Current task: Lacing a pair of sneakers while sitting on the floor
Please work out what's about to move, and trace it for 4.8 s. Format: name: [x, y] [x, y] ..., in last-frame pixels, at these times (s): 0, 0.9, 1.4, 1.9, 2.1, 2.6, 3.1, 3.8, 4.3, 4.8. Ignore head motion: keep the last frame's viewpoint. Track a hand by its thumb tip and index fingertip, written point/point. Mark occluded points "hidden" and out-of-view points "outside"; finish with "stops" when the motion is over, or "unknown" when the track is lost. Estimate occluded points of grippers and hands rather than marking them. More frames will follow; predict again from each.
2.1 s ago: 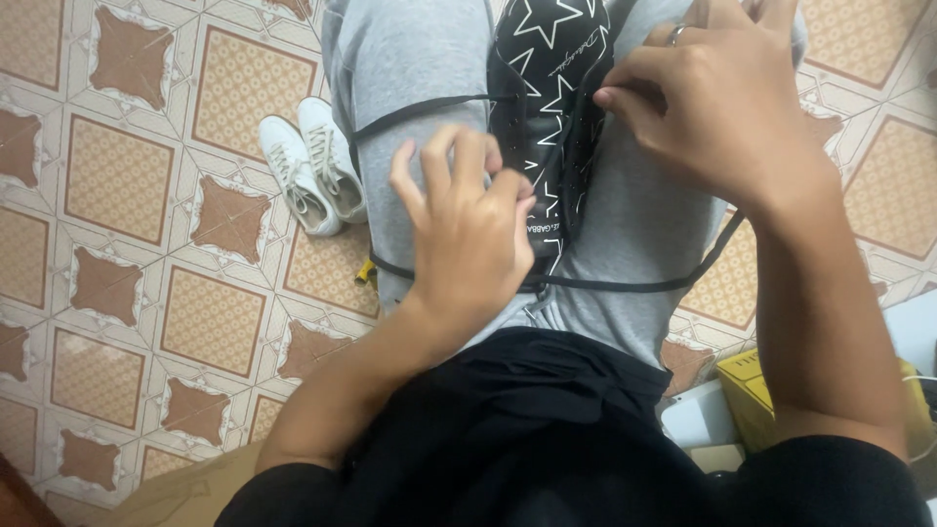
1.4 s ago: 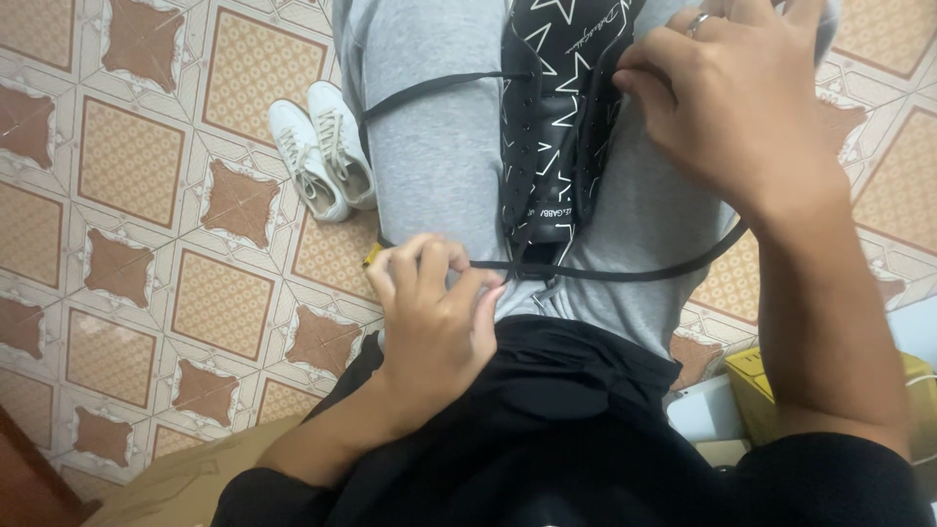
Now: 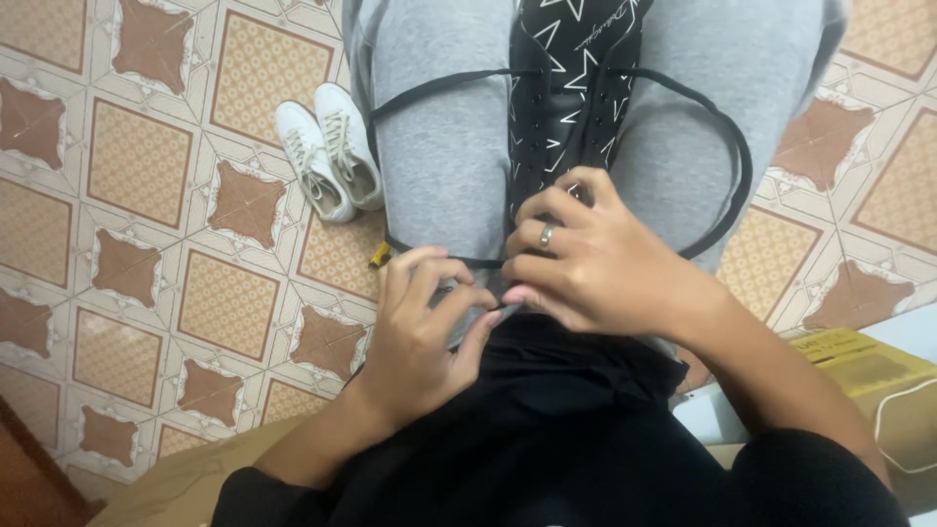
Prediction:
black shoelace: [490, 265] [656, 266] [626, 269] [710, 205] [709, 202] [706, 204] [699, 198] [695, 190] [485, 264] [486, 263]
left hand: [495, 308]/[489, 303] [528, 217]/[513, 205] [516, 217]/[511, 217] [511, 215]/[507, 219] [511, 216]/[504, 216] [503, 214]/[499, 213] [496, 216]/[498, 208] [492, 207]/[487, 209] [473, 211]/[472, 211] [460, 211]/[462, 212]
right hand: [500, 293]/[516, 268] [504, 313]/[534, 311] [495, 332]/[511, 334] [548, 206]/[554, 211] [541, 203]/[539, 206] [525, 194]/[539, 203] [521, 202]/[526, 202] [517, 201]/[531, 199] [517, 211]/[528, 203] [519, 210]/[535, 204]

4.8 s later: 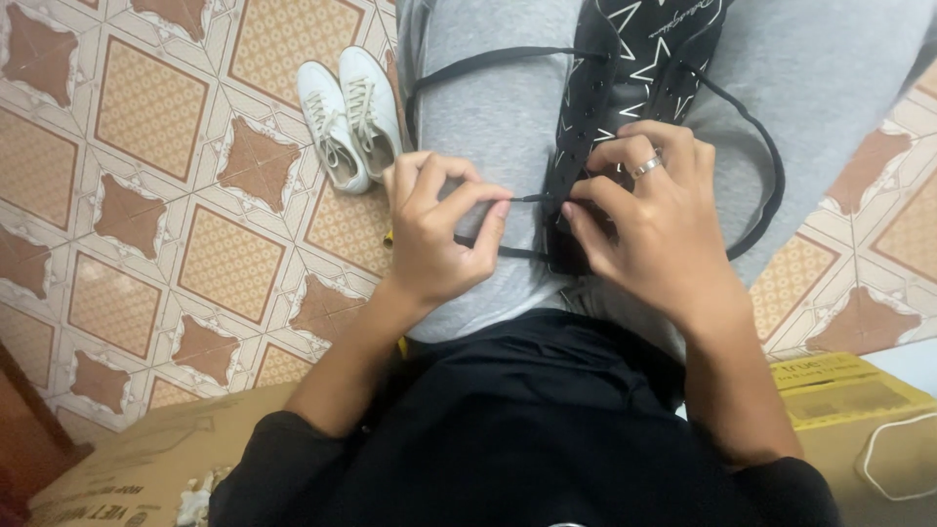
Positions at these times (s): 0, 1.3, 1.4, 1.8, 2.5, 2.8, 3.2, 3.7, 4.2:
black star-patterned sneaker: [627, 91] [612, 71] [614, 71] [627, 64] [640, 70] [645, 68] stops
black shoelace: [524, 255] [544, 203] [547, 208] [558, 211] [574, 215] [578, 216] [580, 217] [580, 219] [570, 222]
left hand: [503, 197]/[506, 198] [531, 131]/[528, 140] [529, 133]/[528, 139] [543, 135]/[540, 138] [578, 124]/[571, 132] [576, 122]/[574, 133] [571, 126]/[572, 143] [560, 143]/[558, 161] [539, 163]/[538, 177]
right hand: [563, 203]/[581, 198] [576, 126]/[581, 122] [580, 124]/[583, 120] [590, 126]/[594, 124] [604, 128]/[604, 133] [609, 126]/[609, 131] [610, 129]/[613, 122] [614, 130]/[646, 105] [615, 134]/[622, 112]

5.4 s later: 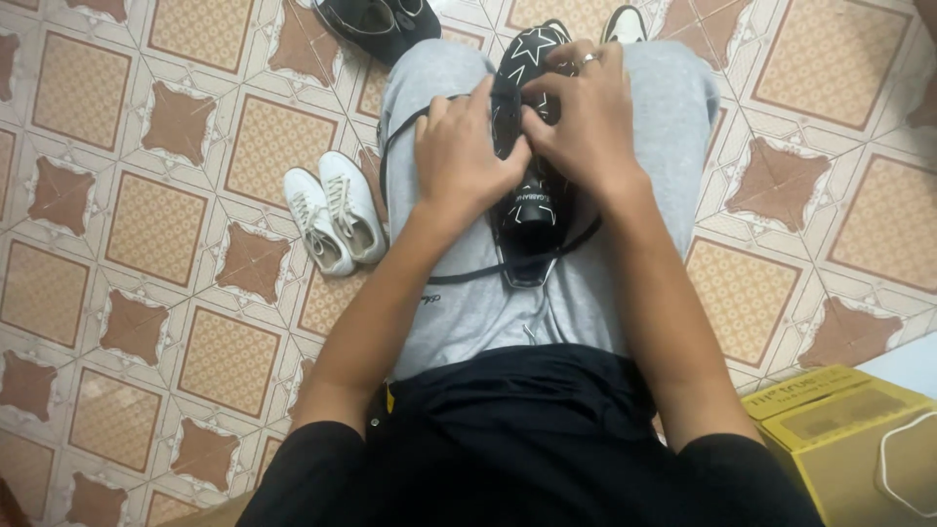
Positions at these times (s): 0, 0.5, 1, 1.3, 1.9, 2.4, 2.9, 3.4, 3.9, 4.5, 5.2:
black star-patterned sneaker: [530, 146] [531, 158] [529, 157] [532, 155] [536, 157] [544, 160] stops
left hand: [525, 132]/[488, 73] [508, 140]/[501, 93] [513, 126]/[503, 85] [504, 99]/[492, 96] [520, 101]/[502, 109] [511, 104]/[494, 112] [486, 105]/[465, 121] [448, 112]/[444, 117] [484, 102]/[477, 108] [505, 110]/[500, 116] [514, 109]/[503, 115]
right hand: [524, 107]/[524, 95] [510, 117]/[519, 105] [522, 111]/[530, 105] [524, 113]/[531, 105] [542, 125]/[553, 118] [567, 115]/[578, 118] [586, 107]/[599, 109] [606, 105]/[614, 110] [659, 117]/[667, 125] [693, 111]/[693, 124] [753, 128]/[740, 139]

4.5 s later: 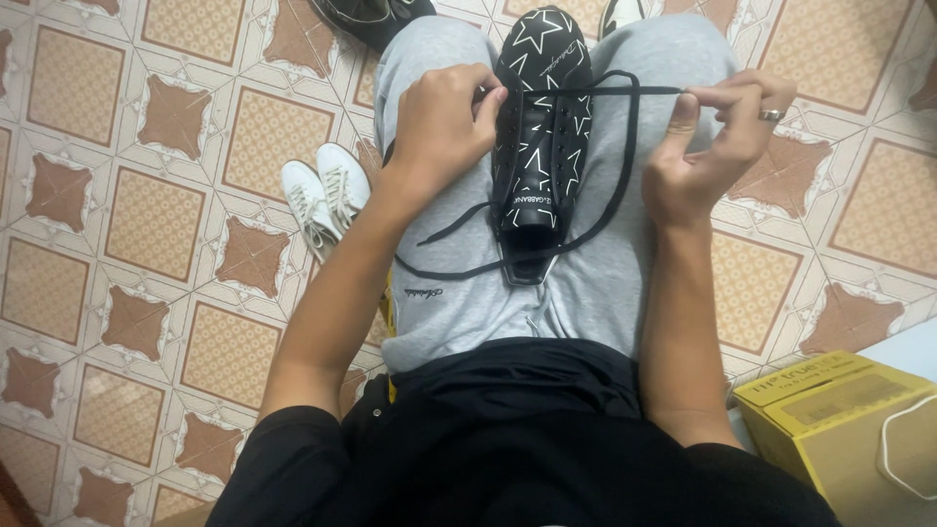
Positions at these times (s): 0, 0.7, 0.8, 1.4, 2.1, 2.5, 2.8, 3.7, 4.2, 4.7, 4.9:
black shoelace: [504, 265] [507, 264] [509, 264] [513, 263] [510, 265] [501, 269] [488, 263] [503, 266] [536, 254] [529, 209] [540, 195]
left hand: [500, 94]/[495, 100] [509, 93]/[498, 99] [508, 93]/[498, 99] [551, 94]/[555, 65] [461, 140]/[448, 148] [396, 264]/[398, 277] [394, 299]/[402, 309] [435, 231]/[419, 214] [467, 301]/[453, 251] [436, 287]/[436, 277] [403, 240]/[388, 226]
right hand: [689, 88]/[690, 102] [750, 104]/[737, 116] [750, 105]/[736, 115] [698, 107]/[698, 111] [640, 114]/[642, 121] [583, 163]/[597, 127] [577, 225]/[593, 174] [606, 266]/[607, 246] [633, 225]/[642, 226] [694, 123]/[695, 105] [733, 89]/[736, 48]

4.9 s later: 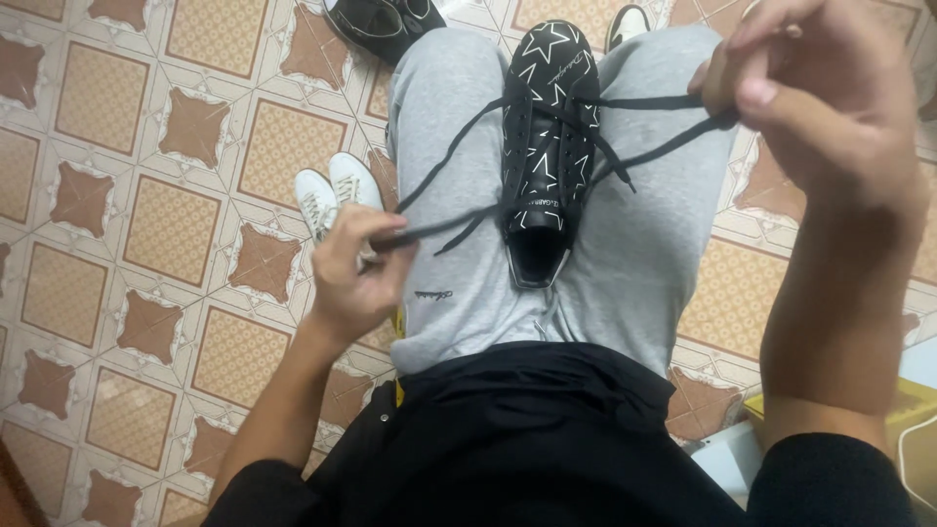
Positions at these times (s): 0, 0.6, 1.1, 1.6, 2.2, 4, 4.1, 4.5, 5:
black shoelace: [549, 193] [559, 57] [579, 56] [585, 50] [605, 26] [442, 70] [464, 67] [459, 71] [463, 84]
left hand: [416, 238]/[401, 224] [330, 87]/[308, 83] [330, 66]/[330, 108] [411, 110]/[418, 72] outside/[439, 13] unknown
right hand: [734, 91]/[736, 52] [831, 3]/[818, 44] outside/[850, 25] outside/[876, 7] [760, 88]/[806, 54] [591, 135]/[611, 132] [594, 138]/[613, 131] [632, 180]/[637, 187] [675, 227]/[679, 234]

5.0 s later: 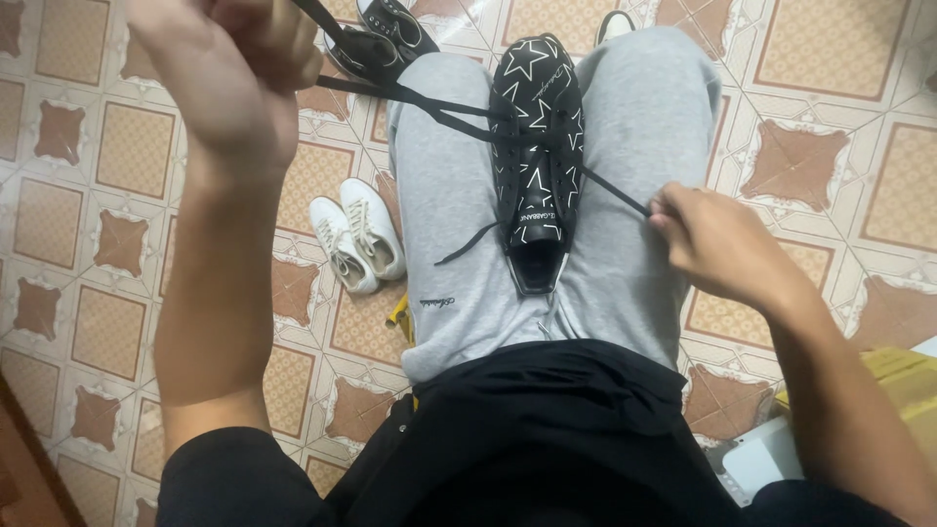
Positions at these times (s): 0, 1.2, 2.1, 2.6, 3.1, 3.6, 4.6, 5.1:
black shoelace: [432, 107] [465, 119] [497, 128] [522, 140] [547, 140] [548, 150] [476, 117] [509, 127]
left hand: outside/[216, 29] outside/[191, 45] [164, 28]/[171, 71] [202, 30]/[247, 103] [283, 62]/[309, 120] [294, 56]/[313, 119] [316, 26]/[330, 99] [341, 23]/[357, 84]
right hand: [661, 221]/[667, 228] [676, 321]/[705, 341] [748, 338]/[774, 364] [873, 373]/[873, 403] outside unknown

